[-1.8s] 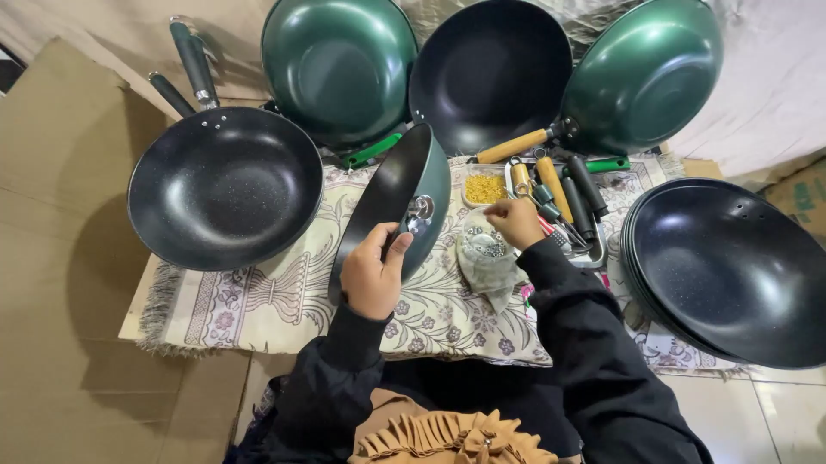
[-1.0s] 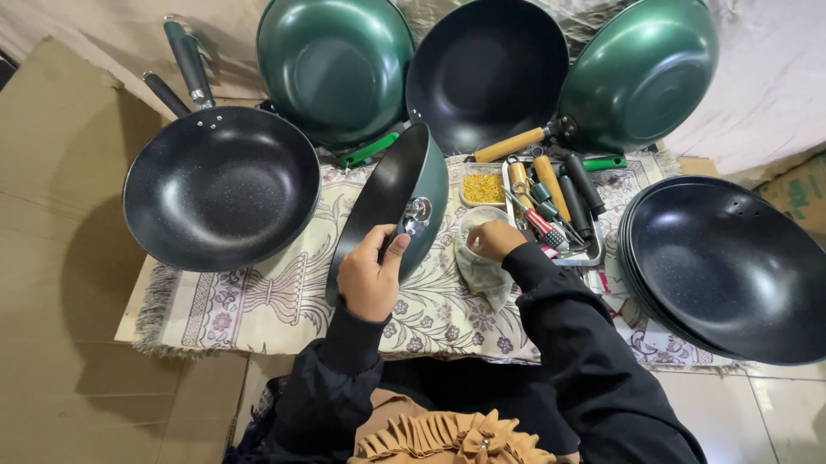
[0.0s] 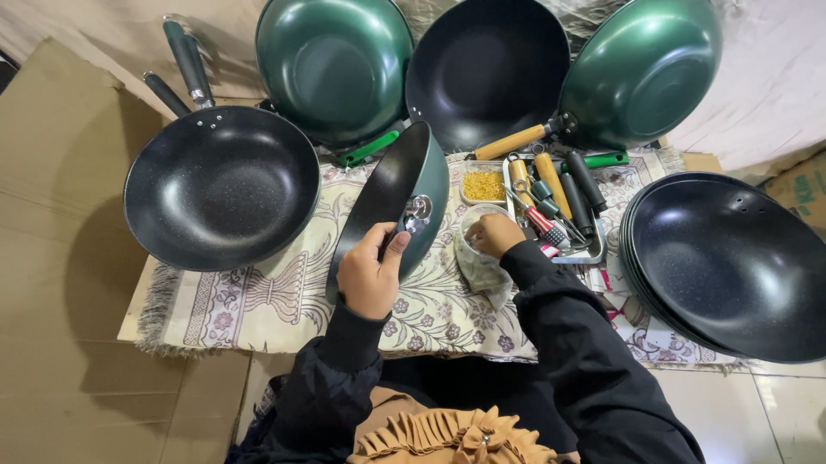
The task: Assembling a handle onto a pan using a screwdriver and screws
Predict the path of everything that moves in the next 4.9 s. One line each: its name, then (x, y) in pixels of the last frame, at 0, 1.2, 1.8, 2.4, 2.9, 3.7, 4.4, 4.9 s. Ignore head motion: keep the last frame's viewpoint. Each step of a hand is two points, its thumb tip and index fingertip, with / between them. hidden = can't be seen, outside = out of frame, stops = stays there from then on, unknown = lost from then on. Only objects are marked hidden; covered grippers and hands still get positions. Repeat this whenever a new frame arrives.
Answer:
small silver nut: hidden (466, 204) (421, 237) stops
right hand: (478, 246)/(470, 240) (468, 208)/(475, 205) (424, 230)/(422, 238) (426, 233)/(423, 238) (424, 235)/(428, 230) stops

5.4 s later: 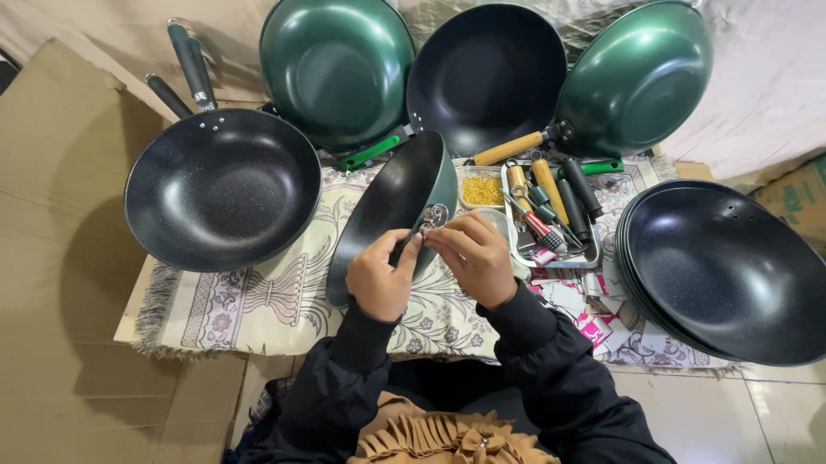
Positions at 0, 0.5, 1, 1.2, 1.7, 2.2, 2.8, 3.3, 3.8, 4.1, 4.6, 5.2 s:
right hand: (429, 232)/(427, 232) (426, 244)/(428, 232) (421, 249)/(427, 232) (426, 246)/(430, 234) (426, 245)/(432, 235) (430, 236)/(424, 231) (430, 237)/(431, 231) (429, 233)/(429, 227) (435, 233)/(427, 229) (431, 234)/(430, 229) (431, 234)/(435, 230) (436, 239)/(428, 233)

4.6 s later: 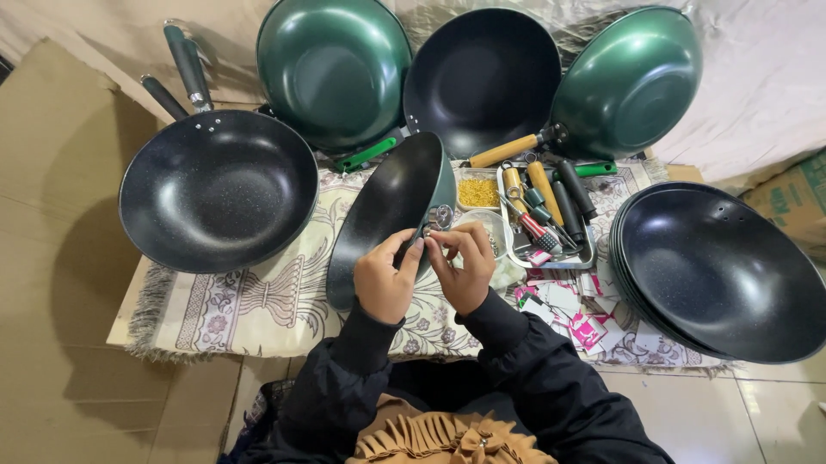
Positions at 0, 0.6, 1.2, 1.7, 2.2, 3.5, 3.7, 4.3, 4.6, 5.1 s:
green wok with black interior and metal handle bracket: (392, 219) (392, 220) (394, 222) (393, 227) (386, 226) (377, 216) (378, 214) (385, 221) (392, 223) (416, 269)
clear plastic tub of screws and nuts: (481, 235) (481, 235) (481, 235) (481, 235) (481, 235) (428, 163) stops
left hand: (421, 239)/(419, 236) (419, 241)/(418, 237) (423, 247)/(425, 239) (429, 253)/(437, 251) (423, 248)/(430, 244) (411, 247)/(418, 244) (414, 256)/(416, 241) (428, 248)/(435, 243) (447, 241)/(450, 230) (498, 292)/(497, 278)
right hand: (428, 233)/(432, 229) (433, 238)/(426, 232) (435, 232)/(435, 234) (438, 233)/(442, 238) (441, 228)/(453, 220) (424, 192)/(433, 196) (426, 179)/(433, 185) (439, 191)/(438, 173) (451, 234)/(456, 207) (492, 235)/(488, 222)

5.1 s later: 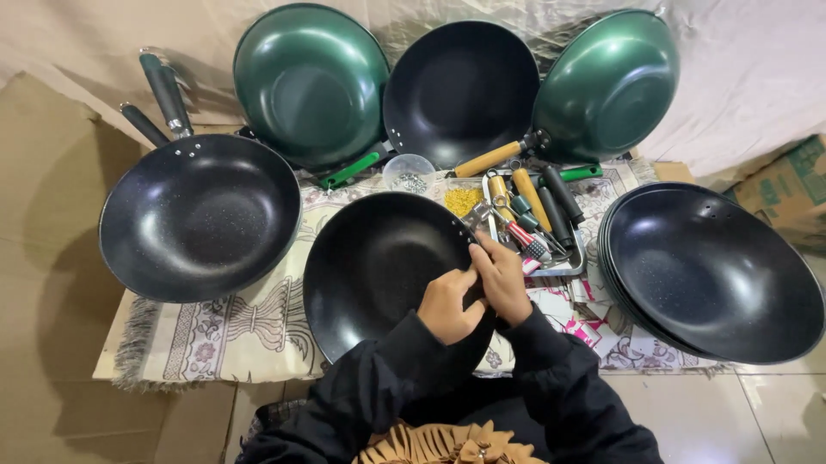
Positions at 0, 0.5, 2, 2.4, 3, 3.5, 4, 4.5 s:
green wok with black interior and metal handle bracket: (398, 286) (403, 298) (419, 281) stops
red and white screwdriver: (518, 233) (518, 233) (518, 233) (518, 233) (526, 228) (533, 218) (418, 233) (407, 237)
left hand: (481, 305)/(480, 290) (395, 223)/(393, 190) (343, 227)/(355, 209) (345, 231)/(354, 212) (490, 223)/(487, 205) (536, 223)/(512, 215) (423, 239)/(417, 232) (413, 244)/(410, 243)
right hand: (473, 247)/(469, 234) (456, 234)/(458, 223) (471, 240)/(479, 223) (473, 233)/(480, 217) (526, 244)/(538, 226) (527, 231)/(539, 223) (423, 247)/(417, 248) (406, 248)/(408, 255)

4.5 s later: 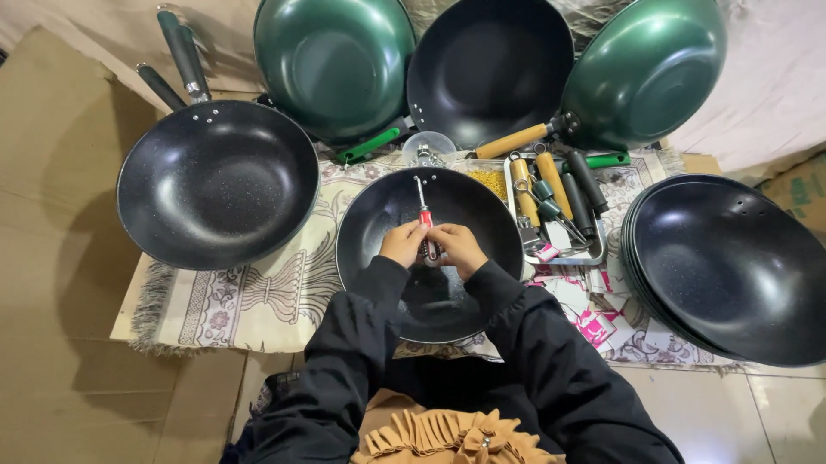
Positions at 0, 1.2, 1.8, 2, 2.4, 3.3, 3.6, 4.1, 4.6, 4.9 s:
left hand: (430, 226)/(427, 224) (418, 235)/(418, 220) (417, 236)/(419, 220) (416, 236)/(418, 221) (428, 235)/(415, 222) (430, 240)/(418, 215) (433, 239)/(418, 211) (435, 240)/(417, 209) (429, 239)/(411, 206) (431, 239)/(419, 207)

